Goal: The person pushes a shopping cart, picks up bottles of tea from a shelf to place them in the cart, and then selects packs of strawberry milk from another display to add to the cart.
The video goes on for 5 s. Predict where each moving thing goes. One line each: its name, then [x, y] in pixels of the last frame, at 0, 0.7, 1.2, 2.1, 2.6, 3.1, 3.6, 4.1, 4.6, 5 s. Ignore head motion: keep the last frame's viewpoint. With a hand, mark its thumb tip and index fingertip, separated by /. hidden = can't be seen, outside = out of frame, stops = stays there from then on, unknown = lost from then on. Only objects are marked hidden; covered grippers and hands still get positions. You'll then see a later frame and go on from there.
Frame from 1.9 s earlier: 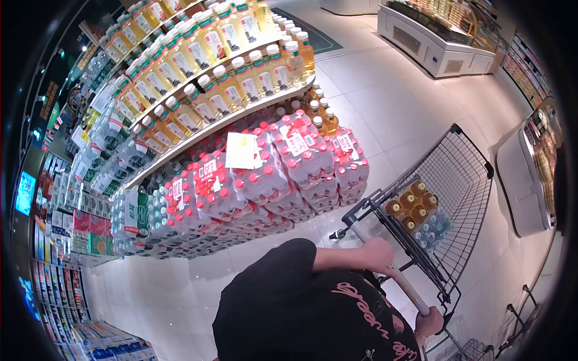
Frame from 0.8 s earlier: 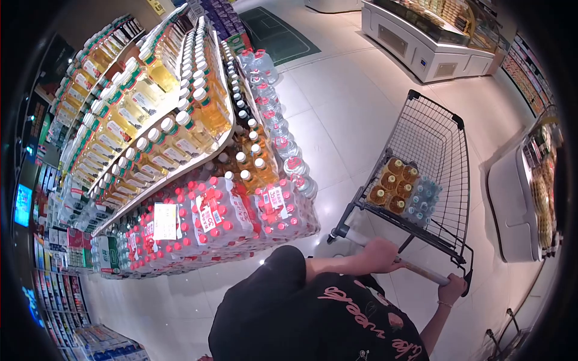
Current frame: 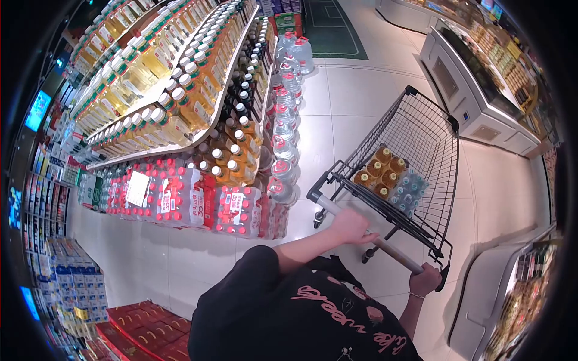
black wire shopping cart: [402, 176] [387, 103] [379, 74] [353, 33] [341, 24] [341, 14] [336, 8] [332, 6] [343, 4] [348, 6]
left hand: [373, 234]/[355, 229] [390, 141]/[372, 141] [382, 95]/[368, 99] [358, 49]/[348, 54] [348, 37]/[340, 42] [342, 29]/[336, 30] [339, 19]/[333, 21] [341, 15]/[336, 16] [347, 12]/[344, 13] [369, 15]/[369, 14]
right hand: [418, 271]/[420, 270] [439, 176]/[441, 174] [433, 124]/[434, 122] [405, 63]/[405, 61] [390, 47]/[390, 46] [378, 35]/[380, 35] [354, 24]/[355, 22] [357, 19]/[358, 17] [374, 17]/[375, 14] [367, 7]/[366, 7]

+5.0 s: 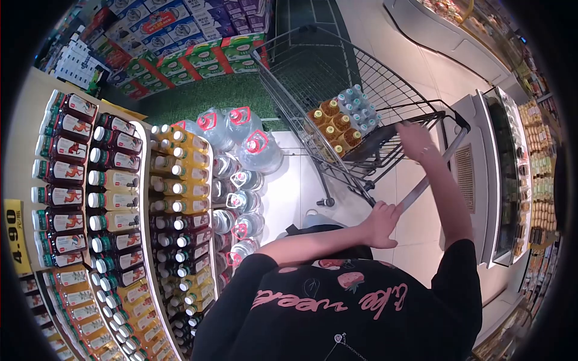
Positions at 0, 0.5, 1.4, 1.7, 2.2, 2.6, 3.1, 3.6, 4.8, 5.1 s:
black wire shopping cart: [348, 117] [350, 80] [262, 89] [110, 102] stops
large dark tea bottle with white cap: [63, 259] [63, 259] [63, 259] [63, 259] [63, 259] [63, 259] [65, 247] stops
left hand: [392, 243]/[398, 204] [346, 201]/[350, 198] [295, 151]/[310, 137] [281, 155]/[291, 142] [172, 224]/[166, 221] [100, 264]/[90, 267] [72, 239]/[66, 261] [73, 242]/[68, 254] stops
right hand: [404, 141]/[401, 132] [318, 132]/[327, 131] [357, 193]/[362, 185] [302, 143]/[303, 136] [113, 138]/[100, 126] [87, 160]/[69, 147] [124, 124]/[111, 105] [306, 119]/[306, 113] [291, 125]/[298, 114] [288, 126]/[296, 116]

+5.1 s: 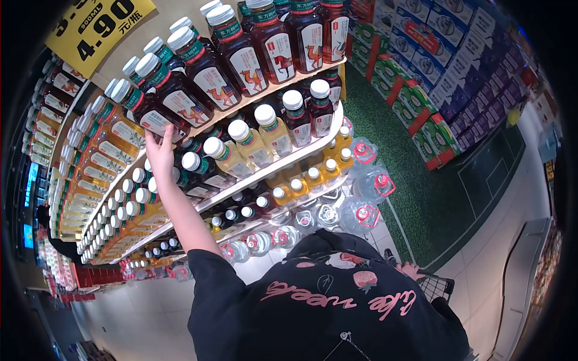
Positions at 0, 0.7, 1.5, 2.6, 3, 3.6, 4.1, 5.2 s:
dark tea bottle with white cap: [298, 120] [303, 127] [300, 126] [328, 131] [319, 132] [317, 140] [334, 154] [432, 302]
dark tea bottle with white cap: [322, 110] [321, 109] [327, 112] [364, 129] [355, 132] [353, 140] [369, 157] [430, 330]
left hand: [172, 124]/[154, 121] [308, 118]/[297, 89] [303, 116]/[298, 93] [337, 109]/[320, 77] [325, 106]/[310, 81] [327, 112]/[314, 86] [356, 132]/[347, 102] [440, 318]/[458, 311]
right hand: [398, 264]/[408, 262] [326, 127]/[339, 88] [322, 124]/[339, 85] [358, 129]/[379, 103] [352, 128]/[368, 104] [351, 130]/[361, 113] [368, 151]/[379, 129] [430, 327]/[443, 333]

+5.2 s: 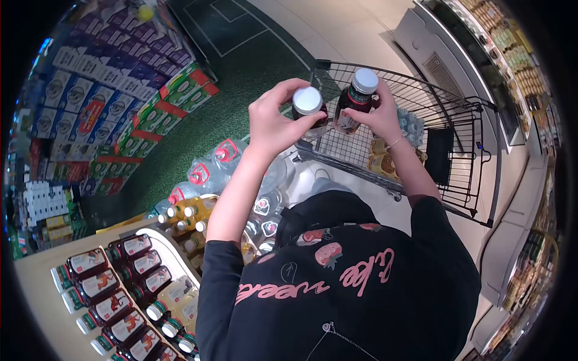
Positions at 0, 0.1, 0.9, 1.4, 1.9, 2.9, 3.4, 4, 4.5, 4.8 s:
dark tea bottle with white cap: [310, 114] [338, 110] [361, 157] [356, 162] hidden hidden hidden hidden hidden hidden
dark tea bottle with white cap: [355, 103] [369, 108] [376, 158] [374, 165] hidden hidden hidden hidden hidden hidden
large dark tea bottle with white cap: [122, 358] [122, 358] [122, 358] [122, 358] [122, 358] outside outside outside outside [159, 279]
left hand: [319, 111]/[305, 83] [350, 113]/[344, 87] [361, 159]/[364, 156] [362, 172]/[368, 160] [337, 160]/[335, 151] outside outside outside [197, 341]/[169, 337] [168, 274]/[167, 246]
right hand: [347, 110]/[360, 82] [361, 116]/[372, 94] [372, 163]/[369, 153] [375, 177]/[373, 167] [367, 161]/[361, 156] [279, 198]/[273, 189] outside outside outside/[148, 346] [148, 242]/[141, 233]

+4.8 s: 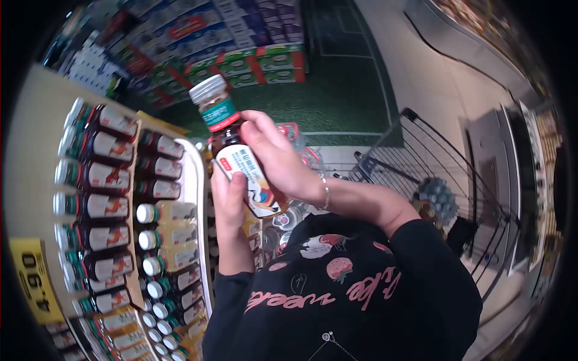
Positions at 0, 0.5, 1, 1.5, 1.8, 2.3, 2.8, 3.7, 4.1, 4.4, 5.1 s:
dark tea bottle with white cap: hidden [401, 205] [401, 205] [404, 204] [399, 208] [442, 176] [432, 183] hidden hidden hidden hidden
large dark tea bottle with white cap: [242, 158] [391, 158] [421, 190] [410, 202] [421, 202] [421, 202] [421, 202] hidden hidden hidden hidden
left hand: [229, 171]/[237, 150] [386, 175]/[385, 149] [404, 187]/[409, 169] [398, 203]/[406, 201] [399, 203]/[399, 202] [437, 181]/[439, 173] [420, 190]/[426, 171] [406, 174]/[410, 171] [179, 234]/[174, 231] [156, 276]/[152, 276] [166, 120]/[134, 126]
right hand: [246, 125]/[233, 118] [404, 172]/[410, 146] [418, 190]/[425, 185] [409, 210]/[417, 203] [399, 217]/[403, 208] [465, 153]/[459, 159] [439, 184]/[441, 176] [393, 198]/[395, 191] [320, 119]/[319, 109] [156, 143]/[149, 139] [121, 132]/[109, 120]

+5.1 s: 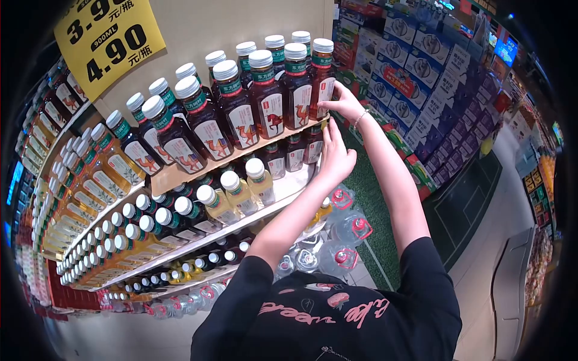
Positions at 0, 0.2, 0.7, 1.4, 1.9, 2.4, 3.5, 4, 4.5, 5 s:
large dark tea bottle with white cap: [322, 83] [323, 83] [352, 93] [372, 162] [367, 179] [382, 202] [372, 350] [359, 348] hidden hidden
left hand: [350, 151]/[330, 119] [347, 142]/[318, 111] [351, 149]/[325, 117] [367, 200]/[347, 151] [341, 194]/[348, 168] [355, 218]/[365, 186] [369, 347]/[379, 346] [353, 354]/[359, 351] [356, 312]/[362, 306] [290, 269]/[292, 262]
right hand: [318, 105]/[320, 83] [317, 107]/[318, 86] [337, 107]/[345, 92] [380, 156]/[389, 129] [394, 163]/[392, 139] [406, 190]/[415, 163] [370, 347]/[379, 348] [356, 351]/[363, 351] [361, 347]/[366, 347] [380, 272]/[396, 265]

